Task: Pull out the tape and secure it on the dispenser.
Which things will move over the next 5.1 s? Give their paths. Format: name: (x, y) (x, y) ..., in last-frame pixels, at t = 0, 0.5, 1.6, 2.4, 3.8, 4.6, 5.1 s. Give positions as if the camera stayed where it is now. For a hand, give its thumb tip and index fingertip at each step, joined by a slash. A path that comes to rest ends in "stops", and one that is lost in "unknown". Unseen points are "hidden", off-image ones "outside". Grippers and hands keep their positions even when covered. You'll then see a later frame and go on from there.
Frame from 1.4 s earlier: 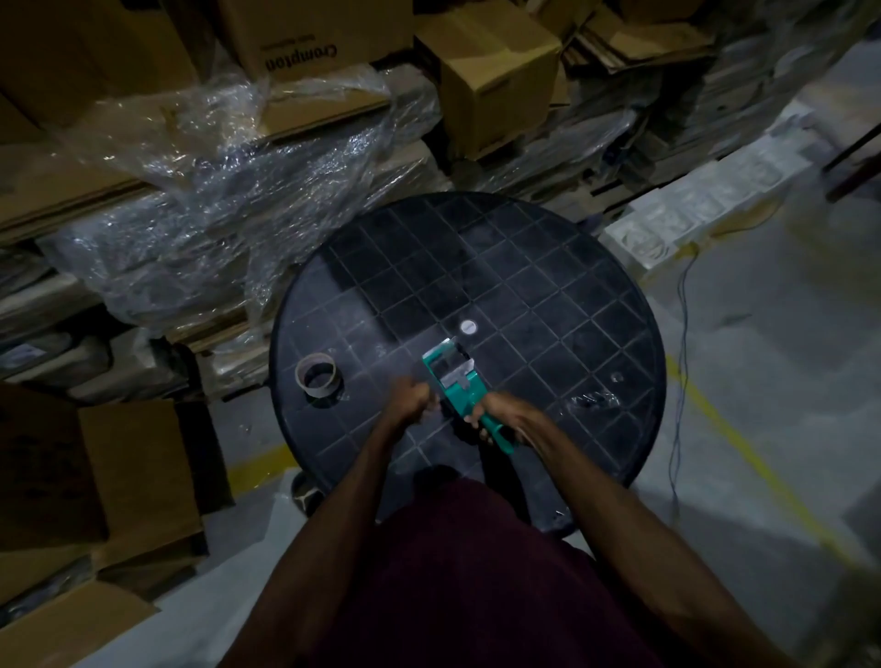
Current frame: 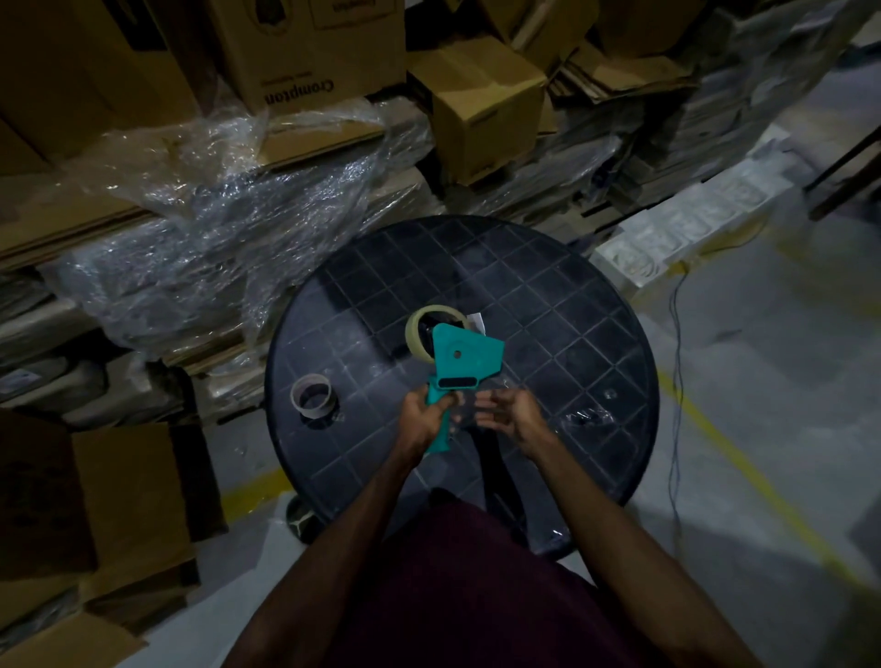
teal tape dispenser with tape roll: (454, 362) (466, 364) (513, 399) (555, 391) (574, 399) (565, 401) (561, 401)
left hand: (458, 399)/(455, 401) (458, 408)/(455, 405) (491, 437)/(480, 430) (529, 409)/(518, 408) (552, 418)/(537, 402) (535, 414)/(521, 401) (529, 417)/(517, 402)
right hand: (496, 396)/(479, 402) (516, 393)/(505, 393) (562, 412)/(559, 409) (619, 398)/(615, 393) (604, 429)/(598, 403) (596, 428)/(594, 405) (596, 431)/(596, 401)

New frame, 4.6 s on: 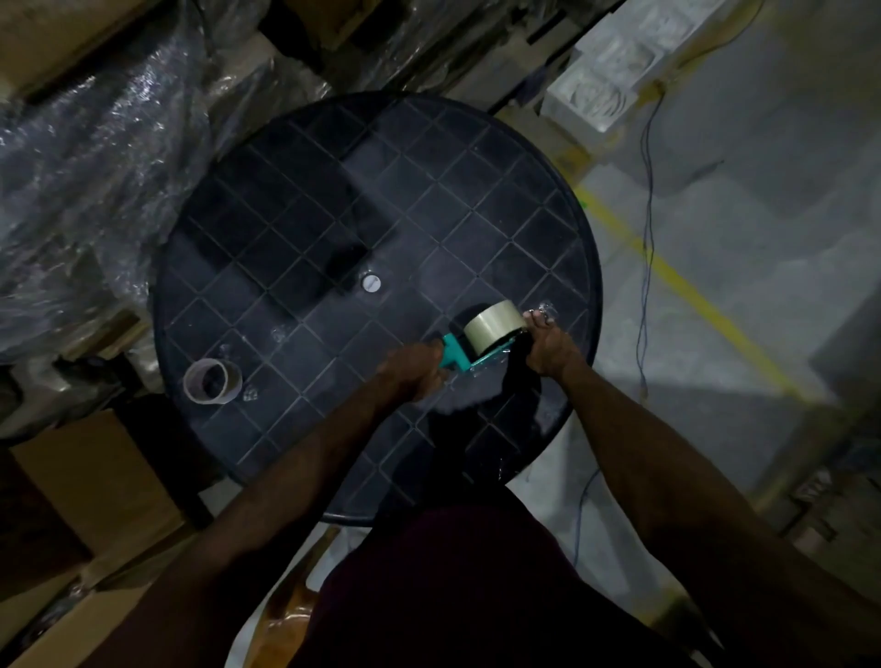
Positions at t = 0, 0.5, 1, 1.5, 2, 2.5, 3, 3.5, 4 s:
teal tape dispenser with tape roll: (480, 342) (475, 343) (482, 348) (466, 351) (406, 305) (346, 384) (337, 375) (349, 371) (339, 329)
left hand: (446, 366)/(433, 349) (439, 372)/(427, 353) (444, 373)/(436, 360) (432, 369)/(427, 358) (416, 340)/(416, 351) (373, 404)/(375, 406) (352, 387)/(368, 411) (360, 385)/(360, 386) (351, 339)/(355, 341)
right hand: (529, 352)/(528, 322) (528, 356)/(529, 318) (521, 347)/(530, 322) (513, 351)/(528, 320) (514, 357)/(529, 318) (398, 395)/(392, 404) (363, 377)/(360, 378) (362, 361)/(361, 351) (356, 339)/(352, 334)

